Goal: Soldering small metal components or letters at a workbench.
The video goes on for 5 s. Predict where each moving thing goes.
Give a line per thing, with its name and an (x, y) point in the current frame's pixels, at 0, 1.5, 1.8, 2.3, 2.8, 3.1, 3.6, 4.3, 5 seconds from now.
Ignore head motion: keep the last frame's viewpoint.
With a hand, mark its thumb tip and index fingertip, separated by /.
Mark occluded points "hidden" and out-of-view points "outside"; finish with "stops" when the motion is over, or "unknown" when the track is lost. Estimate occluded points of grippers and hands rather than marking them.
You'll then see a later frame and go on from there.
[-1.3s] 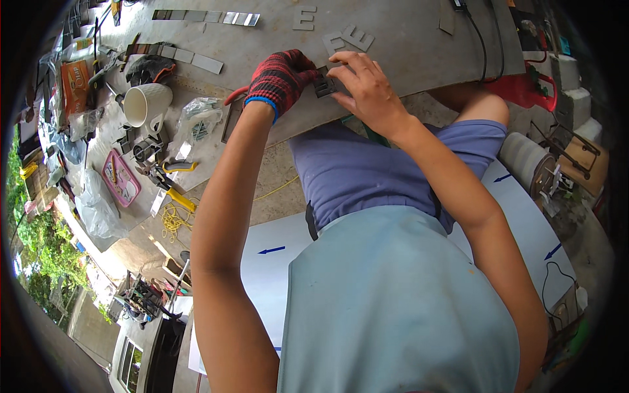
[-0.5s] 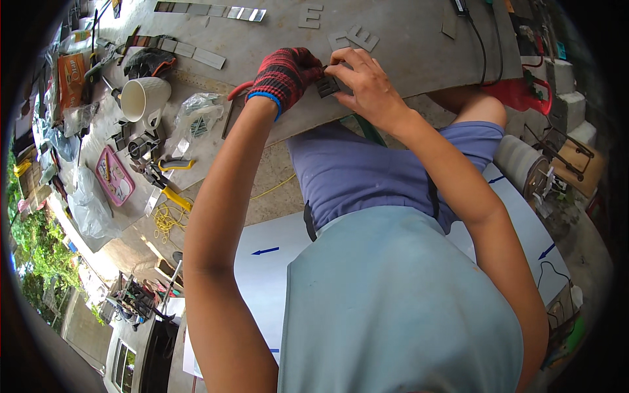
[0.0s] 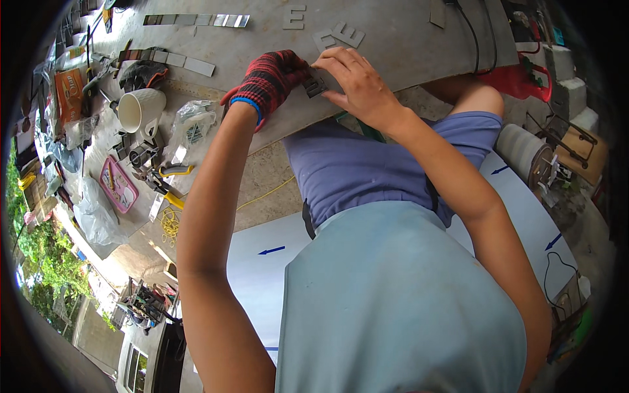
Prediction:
left hand: (304, 76)/(301, 68) (308, 93)/(300, 77) (305, 84)/(300, 73) (304, 81)/(298, 74) (303, 80)/(296, 75) (300, 82)/(292, 76) (297, 85)/(291, 79) (302, 81)/(296, 75) (302, 83)/(298, 77)
right hand: (328, 93)/(318, 70) (328, 89)/(313, 69) (326, 90)/(313, 69) (325, 91)/(313, 70) (324, 90)/(311, 70) (336, 79)/(334, 56) (359, 74)/(349, 69) outside outside

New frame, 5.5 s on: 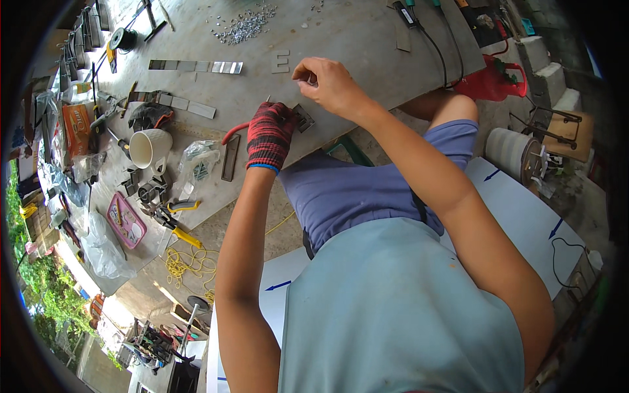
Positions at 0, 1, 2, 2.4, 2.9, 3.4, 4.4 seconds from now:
right hand: (299, 83)/(299, 77) (325, 76)/(324, 71) outside outside outside outside (323, 117)/(321, 109)

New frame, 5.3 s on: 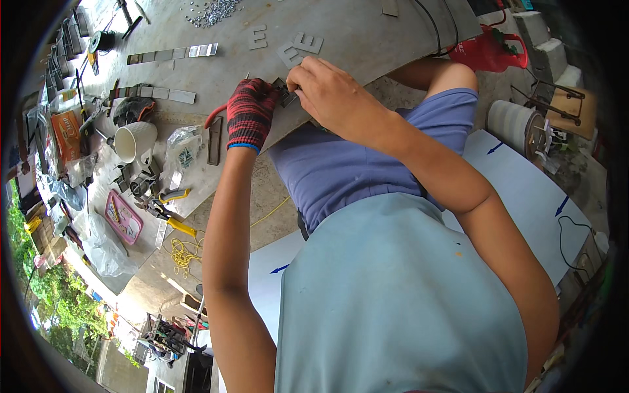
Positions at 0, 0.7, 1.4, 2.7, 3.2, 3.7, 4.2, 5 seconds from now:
green-handled soldering iron: outside outside outside outside outside hidden hidden (382, 51)
right hand: (303, 90)/(296, 85) (304, 93)/(295, 86) (306, 93)/(297, 87) (306, 86)/(303, 79) outside outside outside (406, 19)/(374, 32)

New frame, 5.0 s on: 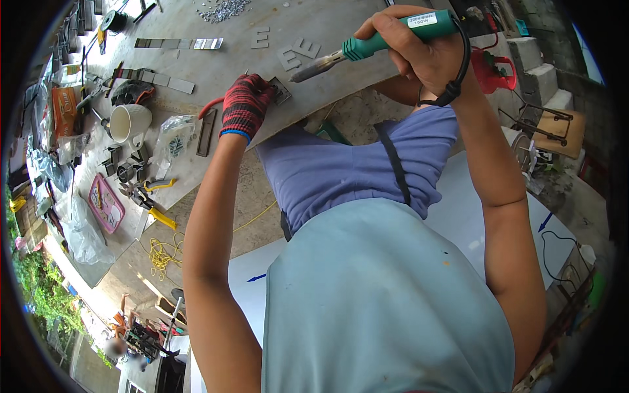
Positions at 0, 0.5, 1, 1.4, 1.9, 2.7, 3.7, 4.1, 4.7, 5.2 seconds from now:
green-handled soldering iron: (371, 45) (330, 60) (337, 111) (333, 109) (334, 102) (337, 100) (338, 100) (337, 93) stops
right hand: (393, 18)/(366, 33) (322, 54)/(327, 56) (337, 122)/(333, 113) (329, 124)/(330, 114) (332, 115)/(332, 109) (342, 110)/(337, 107) (347, 119)/(343, 113) (345, 105)/(341, 103) (350, 113)/(345, 107) (347, 110)/(342, 106)

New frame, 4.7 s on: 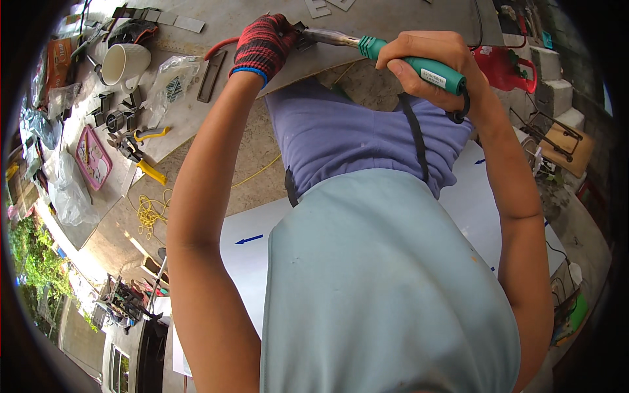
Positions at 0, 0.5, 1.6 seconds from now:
green-handled soldering iron: (377, 49) (379, 47) (383, 62)
left hand: (293, 35)/(290, 30) (293, 34)/(288, 30) (287, 45)/(281, 41)
right hand: (394, 68)/(388, 60) (393, 62)/(386, 58) (392, 80)/(387, 73)

